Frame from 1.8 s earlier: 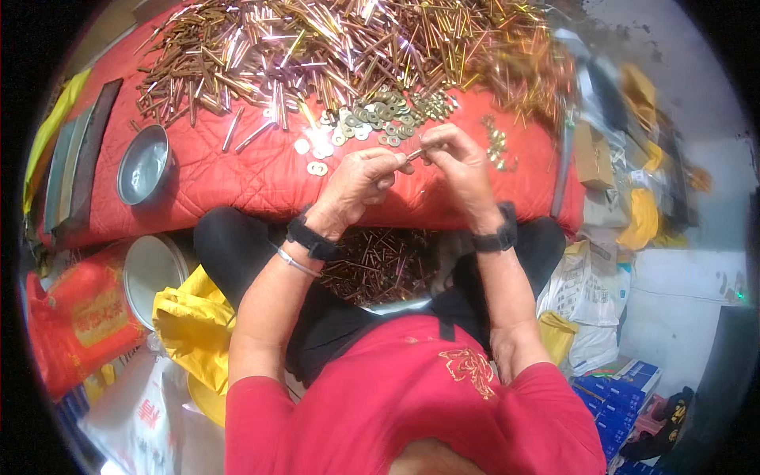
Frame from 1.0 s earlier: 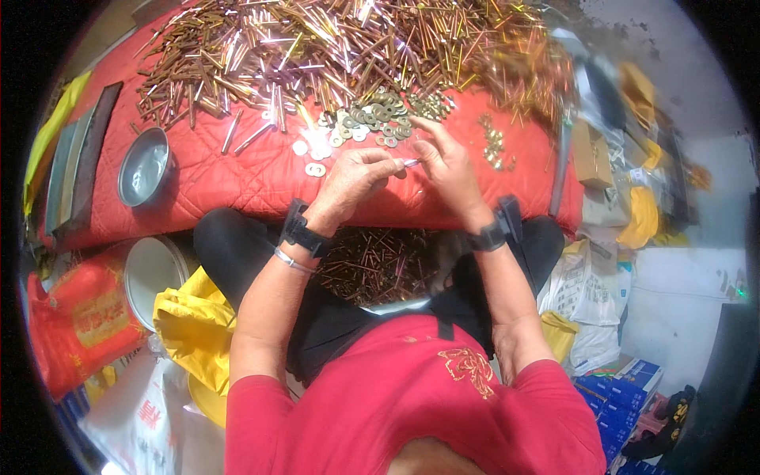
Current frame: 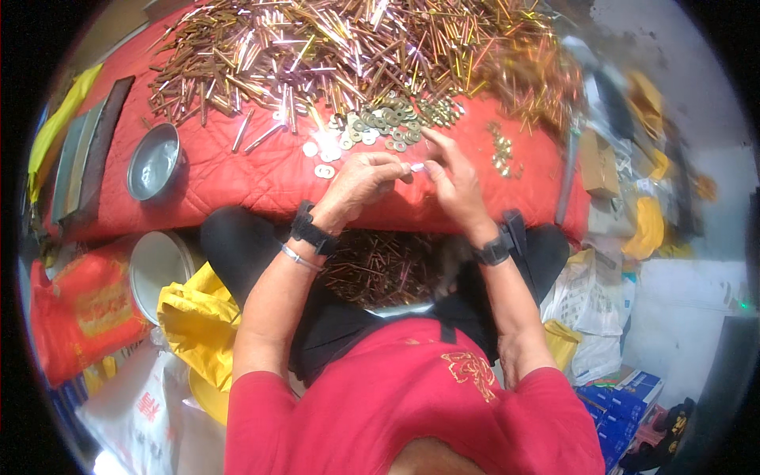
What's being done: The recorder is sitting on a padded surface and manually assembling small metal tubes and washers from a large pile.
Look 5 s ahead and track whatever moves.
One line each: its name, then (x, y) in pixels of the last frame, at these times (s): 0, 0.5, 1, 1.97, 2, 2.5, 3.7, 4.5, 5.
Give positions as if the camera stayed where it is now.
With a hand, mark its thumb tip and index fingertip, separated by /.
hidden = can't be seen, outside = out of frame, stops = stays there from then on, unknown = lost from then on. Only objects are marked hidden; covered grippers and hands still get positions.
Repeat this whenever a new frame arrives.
copper-coloured metal tubes: hidden hidden hidden hidden hidden (347, 141) (367, 131) (378, 147) (363, 134)
thin metal bolt: hidden hidden hidden hidden hidden (434, 142) (415, 151) (397, 161) hidden
left hand: (407, 166)/(407, 181) (408, 168)/(408, 183) (400, 170)/(400, 181) (309, 108)/(301, 106) (311, 107)/(305, 106) (342, 124)/(346, 120) (361, 129)/(364, 121) (369, 137)/(375, 135) (359, 134)/(370, 141)
right hand: (428, 156)/(427, 126) (429, 157)/(433, 125) (430, 154)/(424, 134) (483, 102)/(486, 98) (485, 106)/(489, 102) (440, 144)/(438, 137) (430, 159)/(422, 147) (433, 113)/(426, 109) (443, 122)/(446, 117)

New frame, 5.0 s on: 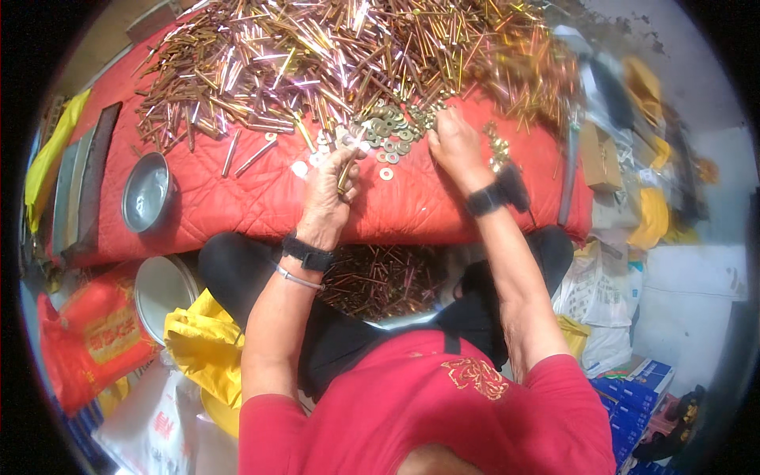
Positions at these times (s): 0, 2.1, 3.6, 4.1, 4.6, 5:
copper-coloured metal tubes: (353, 147) (412, 177) (409, 175) (406, 181) (418, 203) hidden
copper-coloured metal tube: (255, 158) (255, 158) (255, 158) (255, 158) (255, 158) (269, 147)
small brass nut: (441, 107) (427, 169) hidden hidden hidden hidden
left hand: (348, 148)/(361, 155) (405, 180)/(385, 192) (400, 176)/(398, 188) (396, 183)/(387, 193) (409, 206)/(400, 216) (278, 154)/(272, 148)
right hand: (435, 127)/(438, 122) (426, 159)/(423, 164) (421, 159)/(422, 132) (412, 160)/(405, 143) (421, 175)/(408, 154) (495, 101)/(500, 96)

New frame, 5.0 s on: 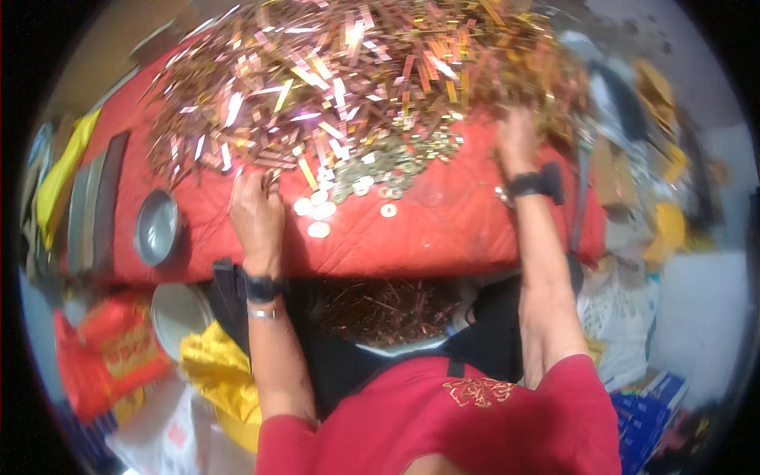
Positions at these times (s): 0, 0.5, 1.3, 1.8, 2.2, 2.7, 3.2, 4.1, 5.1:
copper-coloured metal tube: (268, 187) (284, 173) (337, 191) (334, 187) (343, 183) (343, 187) (373, 208) (400, 225) (414, 284)
thin metal bolt: hidden (460, 151) (407, 193) (416, 198) (420, 205) (386, 199) (402, 227) hidden hidden
flat metal washer: hidden hidden hidden (416, 205) (418, 209) (377, 196) (399, 225) hidden hidden
left hand: (280, 191)/(273, 186) (295, 172)/(293, 172) (322, 171)/(339, 168) (331, 173)/(340, 166) (340, 176)/(345, 170) (339, 178)/(342, 174) (371, 201)/(371, 198) (399, 220)/(402, 228) (414, 287)/(403, 288)
right hand: (501, 120)/(506, 115) (470, 145)/(477, 144) (418, 201)/(413, 190) (422, 200)/(424, 195) (424, 208)/(418, 201) (394, 203)/(385, 192) (390, 172)/(392, 163) (424, 204)/(416, 203) (423, 244)/(433, 247)

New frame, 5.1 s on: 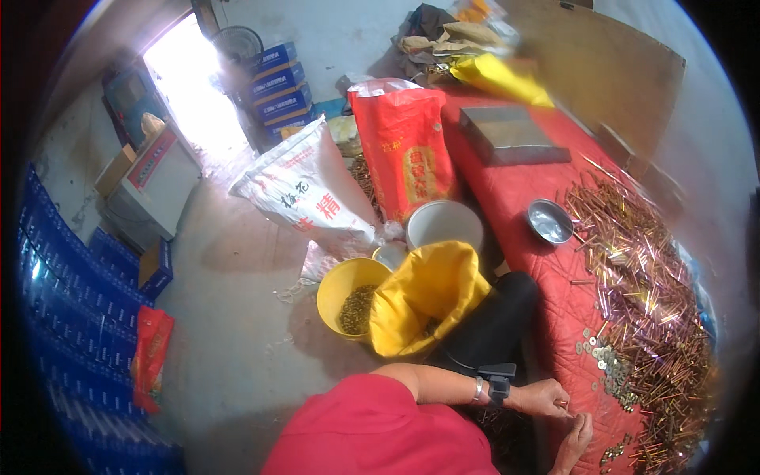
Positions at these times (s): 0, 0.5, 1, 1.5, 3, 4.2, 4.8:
thin metal bolt: hidden hidden hidden hidden hidden (606, 425) (592, 413)
left hand: (565, 416)/(555, 412) (563, 416)/(554, 415) (561, 414)/(550, 415) (559, 416)/(548, 417) (547, 422)/(543, 423) (573, 409)/(591, 407) (578, 377)/(577, 380)
right hand: (580, 414)/(574, 422) (583, 417)/(582, 411) (583, 411)/(590, 393) (579, 409)/(580, 399) (562, 422)/(568, 412) (604, 427)/(615, 420) (594, 417)/(592, 419)

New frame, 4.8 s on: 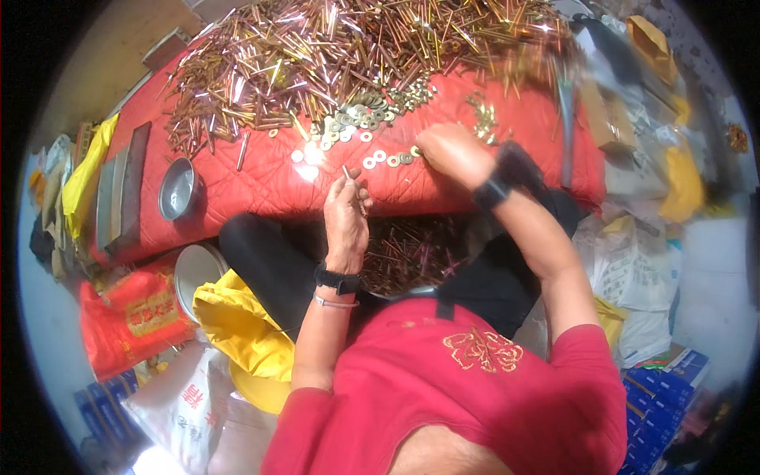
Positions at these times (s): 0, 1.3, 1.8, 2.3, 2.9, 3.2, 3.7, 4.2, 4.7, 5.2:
copper-coloured metal tube: (354, 189) (396, 180) (400, 181) (392, 170) (418, 178) (422, 188) (424, 191) (421, 194) (416, 198) (414, 190)
thin metal bolt: (419, 147) (420, 181) (417, 189) hidden hidden hidden hidden hidden hidden hidden
flat metal washer: (416, 151) (416, 180) (416, 187) hidden hidden hidden hidden hidden hidden hidden
small brass nut: hidden hidden hidden (483, 112) (426, 170) (431, 181) hidden hidden hidden hidden
left hand: (351, 175)/(360, 171) (382, 174)/(385, 170) (386, 167)/(400, 173) (388, 175)/(400, 179) (411, 185)/(416, 186) (415, 189)/(420, 195) (418, 195)/(422, 200) (417, 193)/(420, 198) (411, 197)/(415, 204) (407, 194)/(410, 203)
right hand: (425, 146)/(428, 147) (431, 182)/(417, 175) (453, 132)/(450, 128) (473, 132)/(473, 125) (431, 171)/(427, 164) (436, 175)/(439, 177) (432, 168)/(425, 151) (426, 176)/(423, 153) (418, 183)/(412, 158) (422, 176)/(415, 162)

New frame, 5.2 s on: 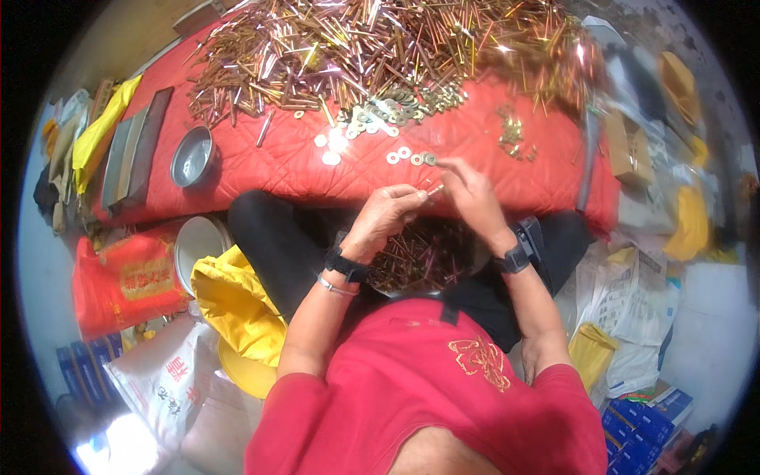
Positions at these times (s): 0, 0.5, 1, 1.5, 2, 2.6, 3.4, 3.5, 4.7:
copper-coloured metal tube: (432, 191) (408, 244) hidden hidden hidden hidden hidden hidden hidden
copper-coloured metal tubes: hidden hidden hidden hidden (304, 108) (364, 159) (390, 161) (391, 160) (403, 172)
thin metal bolt: hidden hidden hidden hidden (453, 142) (448, 158) (425, 174) (425, 173) hidden
left hand: (426, 194)/(427, 204) (359, 139)/(359, 137) (303, 109)/(307, 95) (295, 94)/(293, 89) (288, 94)/(297, 92) (358, 152)/(358, 145) (384, 152)/(386, 148) (385, 152)/(387, 148) (400, 167)/(409, 173)
right hand: (443, 178)/(437, 164) (461, 161)/(456, 157) (518, 95)/(517, 92) (491, 96)/(493, 93) (466, 147)/(467, 142) (459, 159)/(458, 159) (438, 178)/(431, 166) (438, 178)/(431, 165) (501, 144)/(501, 138)

